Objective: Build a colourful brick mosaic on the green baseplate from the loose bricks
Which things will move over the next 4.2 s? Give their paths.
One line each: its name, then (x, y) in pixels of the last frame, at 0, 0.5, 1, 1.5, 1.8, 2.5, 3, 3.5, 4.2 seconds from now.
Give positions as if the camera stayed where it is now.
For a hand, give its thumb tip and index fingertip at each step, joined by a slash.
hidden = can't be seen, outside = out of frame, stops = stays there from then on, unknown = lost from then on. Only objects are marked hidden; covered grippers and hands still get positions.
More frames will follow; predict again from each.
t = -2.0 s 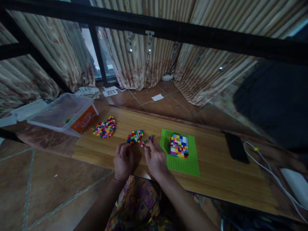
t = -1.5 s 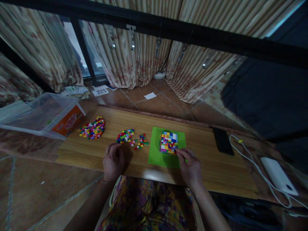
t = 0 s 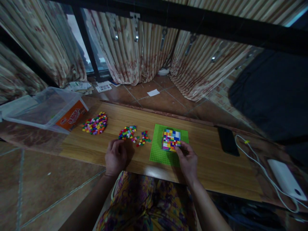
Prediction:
small dark brick: hidden hidden hidden (147, 141) (145, 145) (179, 149) stops
right hand: (177, 147)/(179, 142) (176, 146)/(179, 142) (169, 148)/(167, 144) (150, 143)/(145, 142) (150, 149)/(144, 147) (181, 150)/(178, 149) (178, 148)/(176, 147) stops

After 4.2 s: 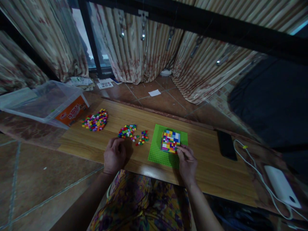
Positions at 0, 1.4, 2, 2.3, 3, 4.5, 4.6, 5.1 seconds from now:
small pink brick: hidden hidden hidden hidden (135, 143) (170, 150) (170, 150) (173, 151)
right hand: (179, 151)/(177, 148) (178, 151)/(176, 149) (178, 149)/(179, 148) (177, 155)/(176, 153) (136, 147)/(132, 147) (172, 152)/(169, 151) (172, 152)/(168, 151) (173, 158)/(170, 155)

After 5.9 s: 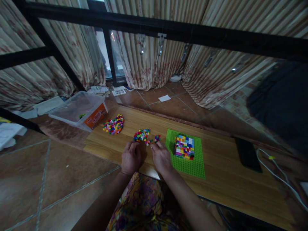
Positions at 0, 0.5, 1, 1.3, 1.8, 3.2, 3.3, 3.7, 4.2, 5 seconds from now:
small light-coloured brick: (151, 146) (175, 162) (185, 155) stops
small white brick: hidden hidden hidden hidden hidden (146, 142) (146, 143) (177, 160) (190, 155) hidden
right hand: (152, 148)/(149, 147) (177, 164)/(174, 162) (188, 157)/(185, 155) (189, 157)/(187, 154) (189, 156)/(186, 155) (146, 145)/(144, 144) (147, 145)/(144, 144) (179, 162)/(174, 160) (192, 157)/(188, 155) (181, 181)/(180, 174)

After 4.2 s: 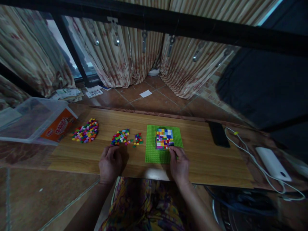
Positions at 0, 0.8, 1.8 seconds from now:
right hand: (172, 150)/(168, 149) (164, 175)/(163, 169) (171, 149)/(167, 148)

